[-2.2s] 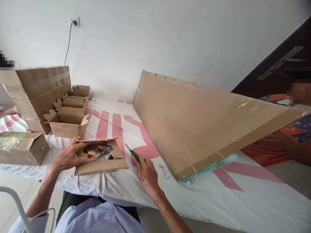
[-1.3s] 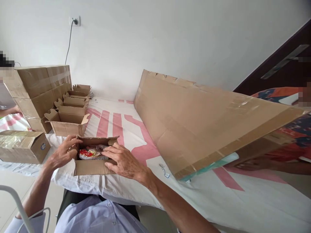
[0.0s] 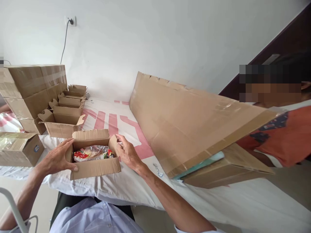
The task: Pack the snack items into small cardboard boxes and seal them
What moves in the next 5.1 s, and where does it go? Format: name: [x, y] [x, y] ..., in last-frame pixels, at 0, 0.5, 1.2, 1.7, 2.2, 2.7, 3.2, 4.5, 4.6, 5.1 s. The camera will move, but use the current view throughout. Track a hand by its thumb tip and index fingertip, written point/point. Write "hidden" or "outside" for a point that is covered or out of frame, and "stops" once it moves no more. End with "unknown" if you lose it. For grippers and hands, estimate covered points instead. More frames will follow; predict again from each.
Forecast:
red and clear rice cracker bag: [93, 153] [90, 157] [74, 145] [74, 126] [79, 123] [80, 117] [88, 115] [91, 116] [90, 114] [107, 106]
left hand: [79, 167]/[76, 140] [80, 170]/[77, 142] [78, 168]/[73, 142] [56, 121]/[69, 127] [81, 135]/[76, 123] [76, 129]/[76, 122] [82, 127]/[82, 121] [84, 126]/[84, 123] [84, 126]/[84, 122] [69, 136]/[60, 133]
right hand: [116, 145]/[113, 136] [112, 146]/[106, 144] [100, 133]/[107, 137] [103, 116]/[101, 120] [95, 124]/[91, 120] [92, 121]/[91, 124] [96, 121]/[94, 122] [99, 122]/[97, 125] [99, 120]/[98, 122] [118, 114]/[115, 116]

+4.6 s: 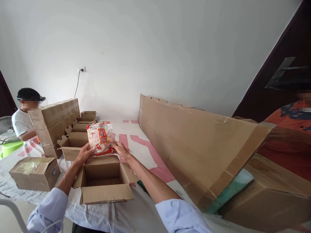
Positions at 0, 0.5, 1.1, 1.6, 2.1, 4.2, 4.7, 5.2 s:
small cardboard box with tabbed flaps: [104, 181] [104, 181] [104, 181] [104, 181] [104, 181] [106, 182] [105, 169] [104, 145]
red and clear rice cracker bag: [101, 138] [116, 131] [124, 128] [111, 133] [89, 150] [74, 154] stops
open small cardboard box: [74, 145] [79, 145] [81, 141] [81, 140] [75, 140] stops
left hand: [97, 148]/[97, 145] [83, 158]/[76, 155] [87, 153]/[76, 151] [85, 153]/[76, 151] unknown
right hand: [110, 142]/[109, 145] [127, 136]/[125, 138] [133, 135]/[132, 138] [121, 136]/[120, 139] [97, 146]/[96, 149] [125, 175]/[130, 181] [122, 167]/[133, 172] [116, 143]/[120, 145]

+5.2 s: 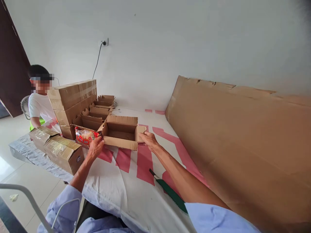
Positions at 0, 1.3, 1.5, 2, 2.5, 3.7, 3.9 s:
green utility knife: [169, 191] [166, 182] [152, 173] [142, 164] [115, 154] [157, 163] [182, 157]
small taped cardboard box: [64, 155] [91, 162] [91, 164] [109, 172] [110, 174] [110, 171] [110, 171]
left hand: [107, 142]/[107, 142] [77, 155]/[75, 151] [80, 157]/[76, 153] [89, 164]/[91, 160] [91, 169]/[93, 158] [92, 167]/[94, 155] [93, 169]/[95, 154]
right hand: [135, 132]/[140, 135] [170, 189]/[172, 194] [156, 179]/[156, 187] [146, 169]/[147, 177] [116, 156]/[115, 161] [160, 163]/[168, 168] [185, 164]/[180, 164]

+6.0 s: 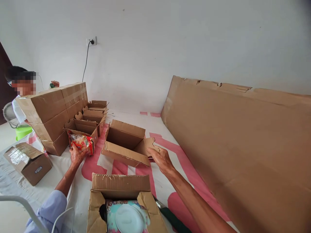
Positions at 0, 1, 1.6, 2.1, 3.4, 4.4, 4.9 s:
small cardboard box with tabbed flaps: [126, 144] [109, 147] [82, 139] stops
small taped cardboard box: [124, 207] [124, 207] [124, 207] [124, 207] [120, 211] [123, 222] [123, 221]
pink wipes pack with white lid: [127, 218] [127, 218] [127, 218] [127, 218] [127, 218] [120, 220] [118, 218]
right hand: [146, 147]/[146, 146] [128, 146]/[128, 145] [98, 139]/[97, 141] [148, 162]/[143, 159] [158, 220]/[160, 222] outside/[131, 222] outside/[125, 218]

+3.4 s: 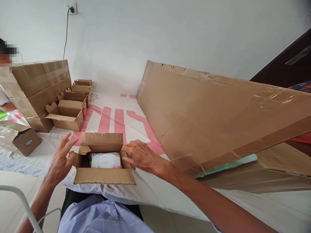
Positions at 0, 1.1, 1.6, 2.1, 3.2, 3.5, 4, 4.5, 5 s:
small taped cardboard box: [103, 161] [106, 166] [105, 164] [106, 164] [113, 157] [116, 153] [117, 149] [113, 152] [102, 157]
pink wipes pack with white lid: [105, 161] [103, 163] [102, 162] [103, 162] [106, 146] [110, 141] [115, 148] [112, 144] [109, 138]
left hand: [73, 151]/[79, 141] [81, 155]/[86, 154] [77, 154]/[82, 144] [87, 175]/[85, 146] [91, 162]/[89, 141] [100, 154]/[99, 136] [104, 152]/[100, 140] [97, 162]/[92, 149] [89, 163]/[82, 152]
right hand: [126, 155]/[127, 156] [110, 169]/[110, 161] [107, 169]/[106, 160] [111, 170]/[105, 158] [107, 147]/[105, 139] [110, 135]/[110, 130] [122, 154]/[122, 149] unknown

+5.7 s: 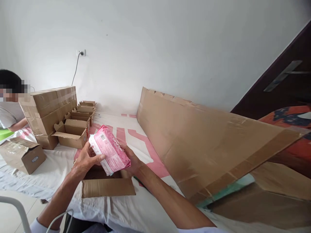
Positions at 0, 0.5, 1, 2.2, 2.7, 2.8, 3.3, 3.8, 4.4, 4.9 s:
pink wipes pack with white lid: [110, 150] [92, 142] [98, 128] [99, 132] [100, 132] [100, 132] [100, 132] [115, 122] [97, 142] [88, 144]
left hand: [106, 154]/[101, 141] [89, 139]/[93, 135] [93, 124]/[99, 125] [97, 140]/[99, 131] stops
right hand: [115, 144]/[109, 150] [107, 142]/[99, 138] [104, 138]/[102, 125] [105, 143]/[103, 131] [105, 143]/[103, 130] [105, 143]/[103, 131] [106, 143]/[104, 129] [121, 132]/[116, 127] [106, 138]/[100, 140] [98, 142]/[89, 139]

